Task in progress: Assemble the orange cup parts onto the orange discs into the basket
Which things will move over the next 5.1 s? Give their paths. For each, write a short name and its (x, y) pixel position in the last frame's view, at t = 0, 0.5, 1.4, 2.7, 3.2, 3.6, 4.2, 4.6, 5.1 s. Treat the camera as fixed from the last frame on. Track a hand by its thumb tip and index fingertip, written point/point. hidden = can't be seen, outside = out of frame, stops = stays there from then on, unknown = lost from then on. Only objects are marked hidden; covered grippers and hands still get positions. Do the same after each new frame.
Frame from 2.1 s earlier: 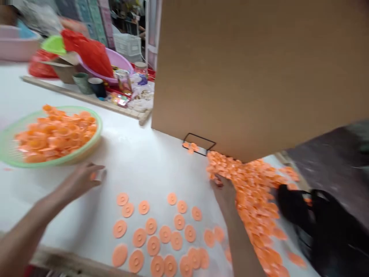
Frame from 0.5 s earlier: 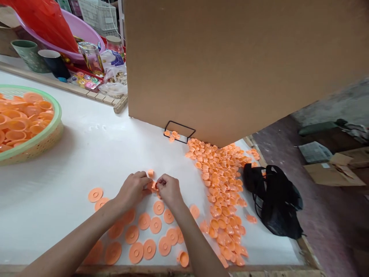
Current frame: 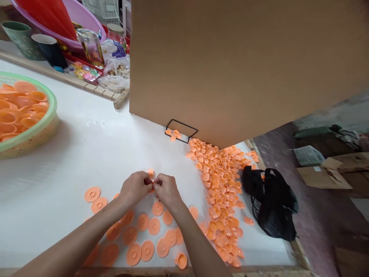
small orange cup: (153, 183) (114, 144) hidden hidden hidden hidden hidden hidden hidden
orange disc: (152, 187) (111, 146) hidden hidden hidden hidden hidden hidden hidden
small orange cup: hidden (188, 153) (185, 179) (164, 182) (161, 178) (34, 105) hidden hidden hidden
orange disc: (162, 194) (162, 194) (163, 187) (161, 183) (160, 180) (30, 106) hidden hidden hidden
small orange cup: hidden hidden hidden (173, 154) (173, 154) (173, 154) (170, 151) (156, 180) (151, 180)
orange disc: (117, 197) (117, 197) (117, 197) (117, 197) (117, 197) (117, 197) (120, 198) (138, 187) (138, 187)
left hand: (149, 183)/(150, 186) (104, 147)/(107, 149) (157, 187)/(159, 187) (162, 182)/(162, 180) (159, 178)/(160, 181) (31, 109)/(39, 112) (113, 200)/(122, 197) (136, 191)/(142, 185) (135, 191)/(140, 185)

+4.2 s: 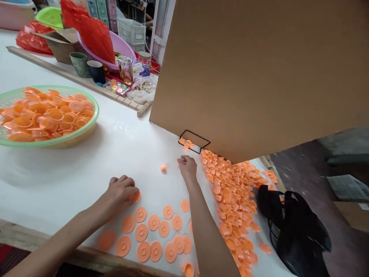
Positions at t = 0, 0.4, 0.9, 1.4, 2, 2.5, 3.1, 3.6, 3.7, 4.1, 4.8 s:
small orange cup: (182, 159) (169, 184) (164, 184) (158, 189) (151, 187) (148, 182) hidden hidden hidden hidden hidden
orange disc: (135, 196) (152, 188) (152, 189) (151, 189) (150, 188) (148, 184) hidden hidden hidden hidden hidden
small orange cup: (163, 168) (163, 168) (163, 168) (163, 168) (163, 168) (163, 168) (157, 170) (155, 183) (153, 184) (139, 177) (138, 175)
orange disc: (114, 187) (114, 187) (114, 187) (114, 187) (114, 187) (114, 187) (114, 187) (135, 178) stops
left hand: (130, 197)/(137, 196) (149, 192)/(155, 187) (149, 192)/(153, 187) (148, 191)/(152, 188) (151, 189)/(151, 188) (146, 185)/(147, 189) (85, 130)/(84, 125) (131, 182)/(137, 175) (135, 181)/(141, 174) (139, 179)/(142, 178) (134, 172)/(133, 175)
right hand: (180, 159)/(180, 157) (166, 186)/(167, 179) (170, 188)/(166, 189) (161, 187)/(159, 187) (155, 186)/(155, 189) (155, 185)/(153, 189) (156, 170)/(157, 174) (156, 183)/(157, 181) (156, 181)/(155, 182) (145, 177)/(144, 181) (158, 160)/(158, 159)

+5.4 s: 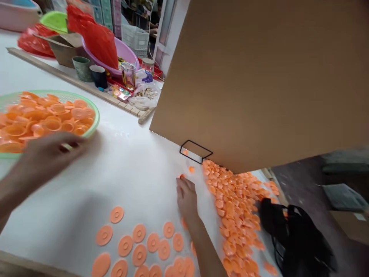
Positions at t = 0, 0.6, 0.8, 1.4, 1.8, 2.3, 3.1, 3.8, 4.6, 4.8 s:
small orange cup: (182, 177) (168, 165) (155, 192) (133, 199) (131, 198) (131, 195) hidden hidden hidden hidden
orange disc: (117, 215) (127, 203) (132, 199) (130, 201) (129, 200) (130, 196) hidden hidden hidden hidden
small orange cup: hidden (181, 199) (181, 199) (181, 199) (181, 199) (181, 199) (160, 206) (134, 208) (130, 205) (132, 202)
orange disc: (104, 235) (104, 235) (104, 235) (104, 235) (104, 235) (104, 235) (104, 235) (129, 208) (128, 207) (131, 204)
left hand: (85, 147)/(84, 143) (124, 202)/(128, 205) (131, 202)/(136, 199) (129, 202)/(134, 201) (130, 200)/(130, 201) (129, 197)/(126, 201) (51, 140)/(48, 136) (130, 209)/(130, 206) (127, 206)/(130, 204) (127, 203)/(126, 207)
right hand: (180, 185)/(176, 179) (168, 167)/(168, 163) (152, 194)/(154, 189) (139, 198)/(136, 201) (138, 198)/(135, 201) (136, 198)/(131, 200) (160, 203)/(161, 203) (136, 201)/(135, 202) (137, 206)/(134, 210) (136, 205)/(134, 210)

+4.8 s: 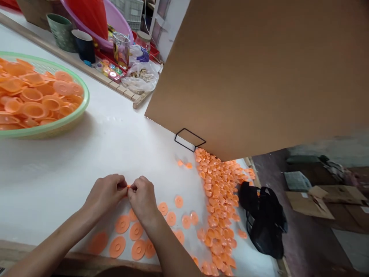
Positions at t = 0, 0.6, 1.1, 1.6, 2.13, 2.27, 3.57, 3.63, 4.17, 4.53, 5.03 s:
small orange cup: (129, 186) (48, 134) hidden hidden hidden hidden hidden hidden hidden hidden hidden
orange disc: (128, 188) (47, 137) hidden hidden hidden hidden hidden hidden hidden hidden hidden
small orange cup: (189, 165) (190, 183) (191, 200) (180, 196) (178, 193) (177, 192) (157, 188) (156, 188) (137, 186) (129, 178) hidden
orange disc: (179, 202) (179, 202) (179, 202) (175, 196) (175, 195) (176, 194) (158, 186) (157, 186) (139, 181) (131, 176) hidden
small orange cup: (180, 163) (180, 163) (180, 163) (180, 163) (180, 163) (180, 163) (180, 163) (180, 163) (180, 163) (180, 163) (189, 169)
left hand: (124, 187)/(123, 191) (46, 141)/(47, 142) (158, 191)/(163, 188) (176, 198)/(180, 196) (176, 197)/(180, 196) (177, 192)/(178, 194) (160, 192)/(164, 189) (156, 190)/(160, 186) (134, 185)/(141, 177) (124, 172)/(127, 171) (59, 107)/(47, 93)
right hand: (133, 189)/(131, 193) (180, 160)/(183, 162) (191, 201)/(192, 196) (184, 201)/(185, 195) (181, 197)/(179, 195) (181, 197)/(178, 195) (161, 193)/(156, 188) (157, 192)/(153, 186) (137, 189)/(136, 182) (148, 182)/(148, 175) (188, 167)/(186, 166)

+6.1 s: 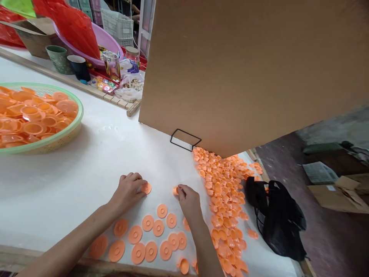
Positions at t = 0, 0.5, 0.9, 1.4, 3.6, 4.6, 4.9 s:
small orange cup: (176, 190) (148, 188) (146, 185) (144, 182) hidden hidden hidden
small orange cup: hidden hidden hidden hidden (227, 218) (189, 206) (177, 203)
orange disc: (162, 211) (162, 211) (162, 211) (162, 211) (162, 211) (167, 200) (166, 200)
left hand: (143, 190)/(148, 185) (145, 190)/(147, 186) (141, 188)/(148, 186) (144, 186)/(146, 184) (150, 197)/(153, 192) (163, 202)/(166, 198) (162, 199)/(166, 196)
right hand: (181, 188)/(176, 186) (151, 187)/(150, 189) (151, 186)/(150, 189) (147, 185)/(148, 190) (216, 211)/(212, 205) (181, 199)/(178, 199) (170, 200)/(169, 203)

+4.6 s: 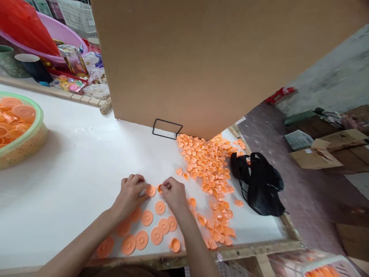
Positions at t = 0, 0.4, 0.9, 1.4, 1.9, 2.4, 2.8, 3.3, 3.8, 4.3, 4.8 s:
small orange cup: (160, 189) (147, 188) (151, 178) (143, 181) (136, 176) stops
orange disc: (150, 190) (146, 189) (150, 183) (142, 182) (138, 177) stops
small orange cup: hidden hidden hidden hidden (166, 203) (161, 197) (144, 183) (135, 181) stops
orange disc: (160, 208) (160, 208) (160, 208) (160, 208) (159, 201) (160, 198) (145, 185) (137, 182) stops
small orange cup: hidden hidden hidden hidden hidden hidden hidden (191, 171) (169, 191) (162, 191) (159, 187)
orange disc: (175, 207) (175, 207) (175, 207) (175, 207) (175, 207) (175, 207) (175, 207) (180, 199) (160, 192) (159, 192) (157, 188)
left hand: (148, 193)/(151, 188) (146, 189)/(151, 187) (146, 188)/(146, 191) (134, 181)/(133, 186) (161, 203)/(162, 203) (156, 197)/(155, 202) (140, 182)/(142, 182) (180, 198)/(180, 201) (158, 193)/(162, 193) (159, 191)/(160, 194) (156, 187)/(157, 189)
right hand: (166, 186)/(163, 187) (155, 190)/(154, 192) (153, 190)/(152, 193) (168, 192)/(166, 187) (170, 202)/(169, 204) (165, 201)/(164, 204) (177, 176)/(174, 171) (188, 175)/(189, 171) (174, 190)/(169, 187) (164, 190)/(164, 194) (162, 190)/(159, 193)

